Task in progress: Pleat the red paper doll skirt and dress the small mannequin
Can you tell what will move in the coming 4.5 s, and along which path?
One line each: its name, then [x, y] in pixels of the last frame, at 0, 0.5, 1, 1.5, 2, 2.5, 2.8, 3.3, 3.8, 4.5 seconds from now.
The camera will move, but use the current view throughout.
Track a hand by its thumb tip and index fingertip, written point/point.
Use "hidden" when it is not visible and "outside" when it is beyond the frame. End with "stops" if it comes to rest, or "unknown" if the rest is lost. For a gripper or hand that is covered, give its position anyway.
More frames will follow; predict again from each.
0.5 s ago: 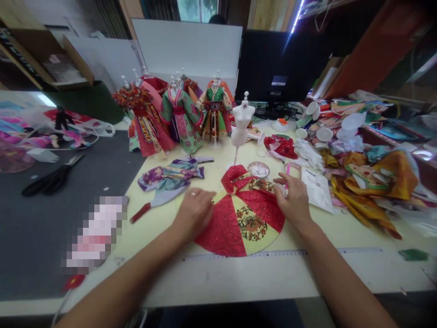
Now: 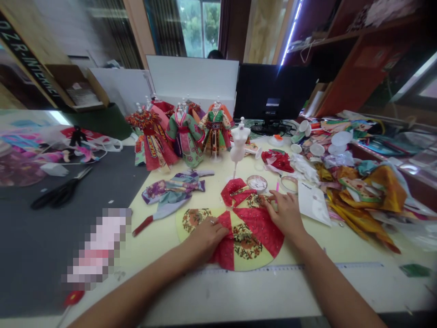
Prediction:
red and yellow doll skirt: [234, 228] [222, 236] [222, 235] [215, 230] [212, 231] [210, 230] [208, 227] stops
pink pen tool: [277, 190] [272, 189] [283, 187] [278, 186] [263, 183] stops
left hand: [221, 238]/[226, 239] [196, 224]/[196, 222] [241, 259]/[240, 257] [214, 220]/[213, 217] [233, 215]/[235, 213] [233, 222]/[235, 222] [237, 222]/[237, 224] [238, 225]/[240, 219] [241, 233]/[247, 224] [240, 230]/[247, 218]
right hand: [267, 202]/[268, 193] [267, 203]/[264, 194] [281, 194]/[284, 183] [284, 191]/[281, 193] [272, 187]/[268, 189] [267, 184]/[264, 184] [265, 186]/[263, 184] [255, 204]/[249, 206] [246, 224]/[239, 221] [254, 241]/[246, 245]

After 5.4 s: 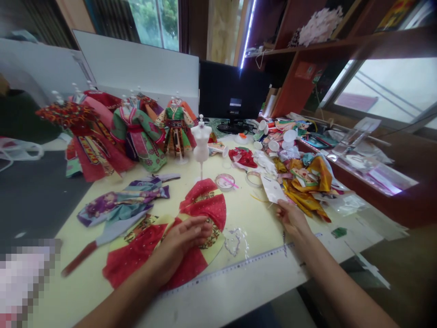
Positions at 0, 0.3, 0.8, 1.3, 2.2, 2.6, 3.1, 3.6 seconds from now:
white card in clear sleeve: [273, 189] [289, 191] [260, 217] [258, 221] [258, 222] [258, 222] [250, 216] [250, 216]
small metallic trim: [267, 179] [267, 179] [267, 179] [267, 179] hidden hidden hidden [247, 200]
left hand: [203, 227]/[206, 220] [205, 229]/[209, 222] [225, 257]/[231, 248] [249, 249]/[252, 238] [250, 251]/[246, 240] [254, 256]/[248, 241] stops
right hand: [276, 200]/[281, 201] [286, 209]/[288, 210] [269, 232]/[268, 236] [282, 248]/[284, 253] [246, 206]/[247, 210] [245, 203]/[245, 206] [244, 203]/[244, 201] [254, 200]/[254, 202]

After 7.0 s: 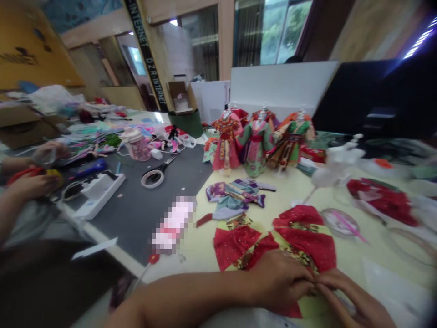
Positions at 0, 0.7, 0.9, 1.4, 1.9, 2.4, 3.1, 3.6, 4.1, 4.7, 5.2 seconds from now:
small metallic trim: [315, 281] [325, 270] [329, 266] [363, 245] [356, 243] [355, 240] [349, 239] [346, 239] [354, 210] [357, 147] [353, 143]
left hand: [315, 289]/[316, 288] [321, 269]/[324, 272] [326, 265]/[327, 267] [357, 245]/[357, 250] [353, 246]/[356, 247] [358, 241]/[345, 242] [349, 240]/[345, 233] [350, 241]/[335, 230] [348, 207]/[343, 213] [345, 150]/[344, 152] [344, 146]/[343, 150]

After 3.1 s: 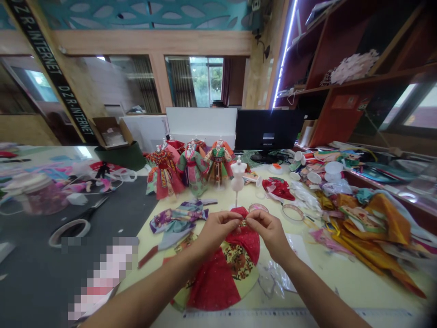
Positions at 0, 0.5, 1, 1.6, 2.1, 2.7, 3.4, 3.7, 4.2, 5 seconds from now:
small metallic trim: [244, 221] [242, 222] [242, 202] [240, 164] [239, 161] [239, 164] [236, 162] stops
left hand: [243, 221]/[244, 218] [242, 222]/[241, 219] [238, 201]/[239, 206] [236, 166]/[236, 167] [235, 164]/[236, 166] [234, 167]/[235, 167] [232, 164]/[235, 165] stops
right hand: [247, 219]/[247, 221] [247, 218]/[247, 222] [250, 202]/[249, 206] [247, 165]/[247, 169] [246, 163]/[245, 165] [246, 165]/[245, 168] [244, 164]/[243, 167] [243, 163]/[241, 165] stops

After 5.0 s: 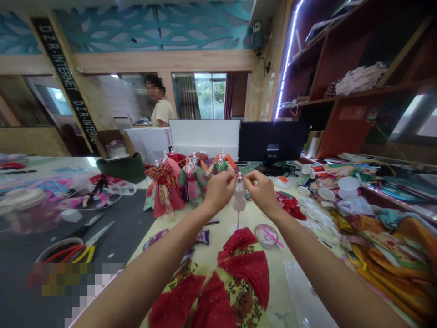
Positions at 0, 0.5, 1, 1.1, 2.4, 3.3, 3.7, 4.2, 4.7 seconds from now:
red and yellow doll skirt: [218, 289] [218, 289] [218, 289] [218, 289] [218, 289] [218, 289] [218, 289] [218, 289] [219, 303]
left hand: [234, 179]/[237, 182] [237, 177]/[237, 182] [238, 180]/[239, 178] [239, 180]/[240, 179] [241, 183]/[246, 182] [245, 177]/[240, 175] [236, 180]/[229, 175] [229, 203]/[222, 194] [219, 268]/[221, 261]
right hand: [246, 179]/[246, 182] [246, 179]/[244, 181] [246, 179]/[245, 179] [246, 179]/[246, 180] [249, 182]/[242, 179] [265, 195]/[260, 188] [276, 231]/[272, 220] [347, 285]/[336, 280] [290, 227]/[287, 223]

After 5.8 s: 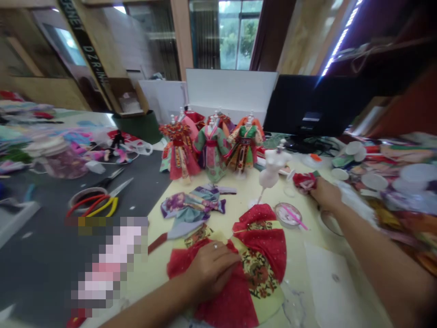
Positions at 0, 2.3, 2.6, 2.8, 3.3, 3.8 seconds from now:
red and yellow doll skirt: [236, 264] [224, 259] stops
red, white and green doll garment: [306, 182] [320, 176] [304, 187] [303, 188] [336, 181] [341, 231]
right hand: [310, 186]/[314, 182] [317, 176]/[320, 172] [302, 189]/[304, 185] [300, 195]/[300, 190] [330, 177]/[331, 176] [341, 233]/[328, 211]

